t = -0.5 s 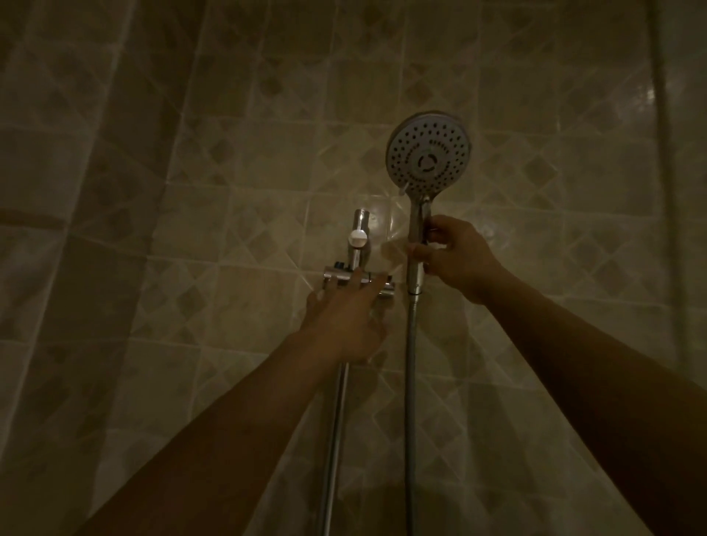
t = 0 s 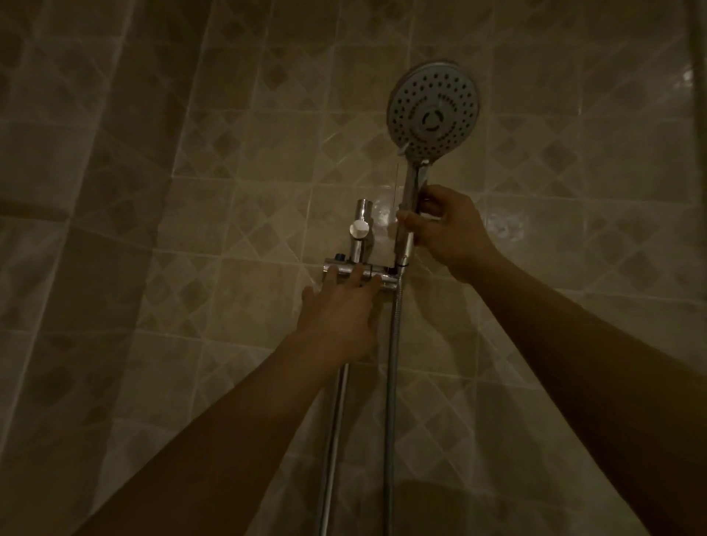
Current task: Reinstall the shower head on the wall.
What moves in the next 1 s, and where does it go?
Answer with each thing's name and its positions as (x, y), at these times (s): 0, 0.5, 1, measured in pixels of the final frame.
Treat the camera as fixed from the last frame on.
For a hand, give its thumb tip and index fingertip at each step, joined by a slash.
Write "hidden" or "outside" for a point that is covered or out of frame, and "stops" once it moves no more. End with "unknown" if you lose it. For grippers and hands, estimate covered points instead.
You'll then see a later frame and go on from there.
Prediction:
round chrome handheld shower head: (430, 129) (431, 152) (421, 155)
right hand: (401, 214)/(407, 200) (394, 228)/(399, 214) (387, 236)/(394, 220)

